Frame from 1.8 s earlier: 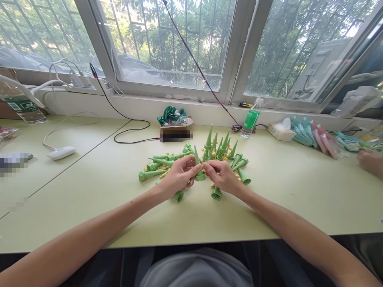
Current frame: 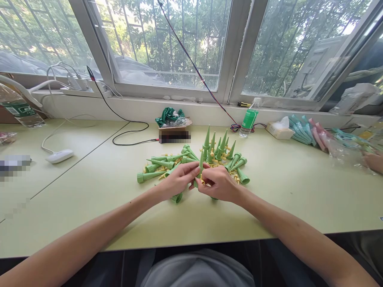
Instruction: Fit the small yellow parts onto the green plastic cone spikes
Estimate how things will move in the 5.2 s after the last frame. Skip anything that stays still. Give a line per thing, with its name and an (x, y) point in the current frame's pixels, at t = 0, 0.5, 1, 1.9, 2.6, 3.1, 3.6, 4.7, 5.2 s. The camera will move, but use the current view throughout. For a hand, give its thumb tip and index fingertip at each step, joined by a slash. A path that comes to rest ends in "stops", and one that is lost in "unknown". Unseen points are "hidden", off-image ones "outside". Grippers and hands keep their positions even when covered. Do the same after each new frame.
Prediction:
green plastic cone spike: (201, 166) (200, 167) (199, 165) (195, 164) (196, 174) stops
small yellow plastic part: (202, 179) (201, 179) (200, 176) (201, 168) hidden hidden hidden hidden hidden
left hand: (204, 169)/(199, 179) (201, 165)/(206, 174) (204, 166)/(203, 176) (200, 161)/(196, 165) (202, 173)/(192, 176) (195, 178)/(185, 179) (188, 188)/(177, 186) (183, 178)/(177, 182) (199, 172)/(195, 177)
right hand: (200, 180)/(211, 187) (194, 182)/(210, 187) (193, 184)/(208, 188) (208, 167)/(213, 180) (211, 160)/(216, 173) (209, 160)/(218, 172) (205, 162)/(216, 172) (200, 170)/(203, 175) (196, 180)/(196, 176)

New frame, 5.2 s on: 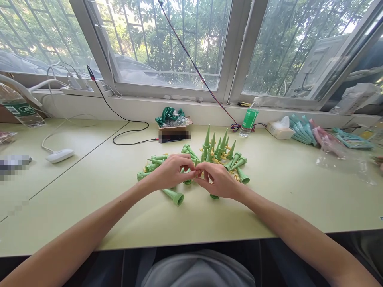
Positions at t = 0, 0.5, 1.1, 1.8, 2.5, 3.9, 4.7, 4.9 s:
green plastic cone spike: hidden hidden hidden hidden hidden (192, 155) (196, 143) (194, 149)
small yellow plastic part: hidden hidden hidden (201, 164) (205, 160) (202, 159) (207, 151) (204, 155)
left hand: (199, 171)/(195, 177) (202, 169)/(195, 177) (201, 168)/(195, 177) (198, 164)/(195, 173) (199, 171)/(196, 162) (196, 161)/(193, 163) (203, 146)/(201, 147) (200, 150)/(199, 150)
right hand: (196, 180)/(196, 176) (198, 175)/(198, 175) (202, 167)/(202, 170) (203, 165)/(202, 166) (207, 161)/(206, 162) (207, 160)/(205, 162) (213, 154)/(210, 154) (210, 157)/(206, 158)

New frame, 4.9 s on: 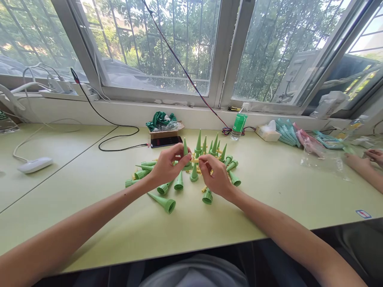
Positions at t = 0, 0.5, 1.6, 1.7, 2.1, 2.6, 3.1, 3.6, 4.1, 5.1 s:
green plastic cone spike: (186, 155) (181, 164) (182, 167) stops
small yellow plastic part: (196, 160) (191, 167) (194, 166) (193, 167) (191, 169) (189, 168) (191, 169) stops
left hand: (192, 155)/(191, 155) (185, 165)/(184, 166) (185, 168)/(184, 168) (185, 168)/(184, 169) stops
right hand: (202, 162)/(199, 163) (198, 167)/(195, 170) (200, 167)/(197, 169) (200, 166)/(197, 169) (197, 168)/(194, 171) (194, 170)/(191, 171) (195, 170)/(192, 169) (194, 170)/(193, 175) stops

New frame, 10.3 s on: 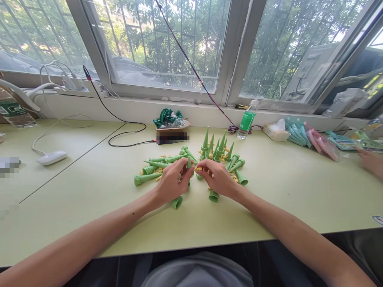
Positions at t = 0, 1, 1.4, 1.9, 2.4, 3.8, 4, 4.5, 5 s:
green plastic cone spike: (189, 166) (190, 167) (188, 165) (188, 165) (189, 166) (190, 168) (190, 168) (191, 170) (191, 177)
left hand: (193, 169)/(191, 169) (194, 171)/(193, 171) (193, 169)/(192, 169) (193, 169)/(192, 169) (192, 170)/(192, 170) (193, 172)/(194, 171) (193, 172)/(194, 172) (194, 174)/(194, 175) (197, 177)/(201, 176)
right hand: (198, 171)/(197, 171) (199, 169)/(204, 179) (199, 169)/(198, 172) (199, 170)/(198, 172) (199, 171)/(200, 175) (200, 171)/(204, 179) stops

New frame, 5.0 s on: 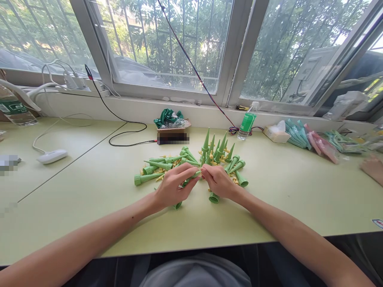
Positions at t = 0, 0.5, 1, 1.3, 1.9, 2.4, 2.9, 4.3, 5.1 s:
green plastic cone spike: (191, 178) (192, 179) (187, 175) (193, 175) (200, 175) (210, 171) (210, 172) hidden hidden
green plastic cone spike: hidden hidden hidden hidden hidden (183, 173) (186, 174) (188, 159) (188, 163)
left hand: (197, 178)/(202, 177) (197, 179)/(205, 174) (196, 174)/(198, 172) (201, 176)/(193, 181) (201, 178)/(200, 177) (192, 166)/(192, 170) (193, 173)/(190, 174) (191, 164)/(190, 154) (191, 166)/(189, 162)
right hand: (202, 169)/(205, 180) (201, 168)/(207, 179) (206, 160)/(212, 173) (202, 172)/(201, 172) (204, 169)/(205, 175) (212, 158)/(215, 165) (211, 159)/(214, 166) (204, 163)/(203, 160) (203, 168)/(204, 170)

